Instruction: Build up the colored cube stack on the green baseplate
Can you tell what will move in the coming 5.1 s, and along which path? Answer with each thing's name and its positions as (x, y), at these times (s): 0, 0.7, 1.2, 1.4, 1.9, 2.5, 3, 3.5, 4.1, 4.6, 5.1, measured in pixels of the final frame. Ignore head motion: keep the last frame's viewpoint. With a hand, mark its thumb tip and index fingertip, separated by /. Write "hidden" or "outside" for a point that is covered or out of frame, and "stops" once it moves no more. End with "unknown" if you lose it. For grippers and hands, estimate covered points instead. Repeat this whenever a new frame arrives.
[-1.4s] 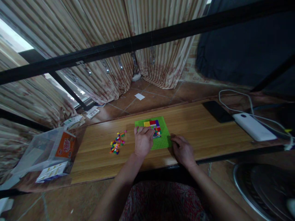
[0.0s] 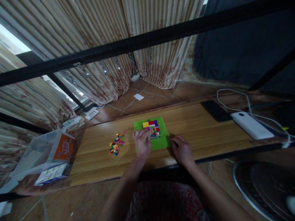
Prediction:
small white brick: hidden hidden hidden hidden hidden hidden hidden (113, 154) (149, 167) (152, 170) (158, 149)
left hand: (151, 133)/(153, 133) (151, 134)/(153, 131) (151, 134)/(153, 135) (151, 136)/(154, 135) (151, 141)/(152, 135) (114, 160)/(114, 155) (116, 156)/(115, 155) (114, 156)/(115, 154) (151, 170)/(150, 168) (153, 173)/(151, 173) (125, 157)/(127, 156)
right hand: (173, 142)/(169, 141) (173, 142)/(169, 141) (173, 142)/(169, 141) (173, 142)/(169, 141) (173, 144)/(170, 142) (173, 145)/(172, 142) (173, 144)/(172, 142) (173, 144)/(171, 142) (149, 168)/(148, 168) (152, 171)/(153, 173) (160, 151)/(158, 150)

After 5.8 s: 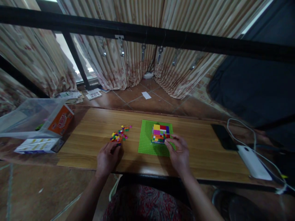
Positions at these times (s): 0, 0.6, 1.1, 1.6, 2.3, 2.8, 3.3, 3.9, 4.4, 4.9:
small toy brick: hidden hidden hidden hidden hidden hidden hidden (154, 138) (162, 134) (164, 133)
left hand: (119, 147)/(118, 144) (119, 146)/(119, 144) (118, 147)/(119, 145) (119, 137)/(119, 137) (127, 133)/(128, 132) (128, 134)/(129, 135) (129, 135)/(131, 135) (151, 141)/(156, 140) (157, 140)/(161, 136) (160, 138)/(164, 134)
right hand: (167, 142)/(165, 141) (164, 140)/(163, 140) (164, 141)/(164, 140) (178, 153)/(177, 151) (176, 155)/(173, 153) stops

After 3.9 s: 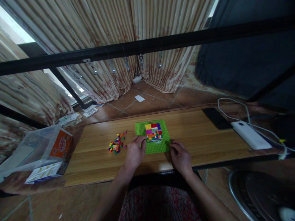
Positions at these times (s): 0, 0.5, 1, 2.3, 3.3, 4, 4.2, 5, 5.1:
small toy brick: (147, 139) (154, 132) (156, 131) hidden hidden hidden hidden hidden hidden
small orange brick: hidden hidden hidden hidden (135, 140) (152, 136) stops
left hand: (144, 141)/(148, 140) (151, 139)/(153, 135) (153, 137)/(156, 132) (127, 147)/(128, 142) (134, 142)/(136, 142) (152, 140)/(154, 139) (152, 139)/(154, 138) (153, 144)/(154, 137) (153, 144)/(154, 138)

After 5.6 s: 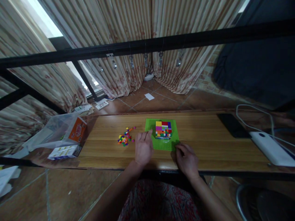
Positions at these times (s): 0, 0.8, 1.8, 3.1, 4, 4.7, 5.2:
left hand: (149, 140)/(152, 132) (129, 142)/(131, 141) (157, 135)/(160, 134) (158, 136)/(159, 138) (144, 146)/(147, 143) (123, 150)/(124, 147) (130, 146)/(132, 145)
right hand: (178, 149)/(175, 148) (178, 149)/(176, 148) (178, 149)/(174, 147) (178, 149)/(174, 147) (178, 148)/(175, 147) (156, 155)/(155, 154) (156, 155)/(154, 155)

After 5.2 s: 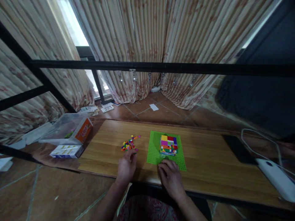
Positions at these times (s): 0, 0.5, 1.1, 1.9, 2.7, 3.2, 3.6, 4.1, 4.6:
small green brick: (137, 150) (164, 148) (165, 148) (164, 149) (164, 149) hidden hidden hidden hidden
small pale brick: hidden hidden hidden hidden hidden hidden hidden (128, 151) (156, 150)
left hand: (135, 154)/(137, 153) (162, 150)/(166, 150) (164, 151)/(165, 150) (162, 151)/(164, 150) (162, 152)/(164, 153) (132, 156)/(135, 154) (126, 153)/(128, 151) (130, 153)/(131, 152) (155, 150)/(158, 149)

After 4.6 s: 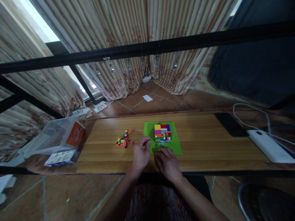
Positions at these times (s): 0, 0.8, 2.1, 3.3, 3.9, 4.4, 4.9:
small pale brick: (150, 141) (156, 137) hidden hidden hidden hidden hidden
left hand: (149, 141)/(151, 140) (155, 139)/(157, 138) (159, 140)/(154, 123) (166, 143)/(160, 120) (164, 143)/(159, 119) (162, 142)/(161, 121) (148, 122)/(148, 118)
right hand: (157, 157)/(155, 156) (157, 157)/(155, 156) (157, 157)/(154, 156) (157, 156)/(155, 156) (158, 156)/(156, 157) (158, 156)/(155, 157) (177, 125)/(175, 123)

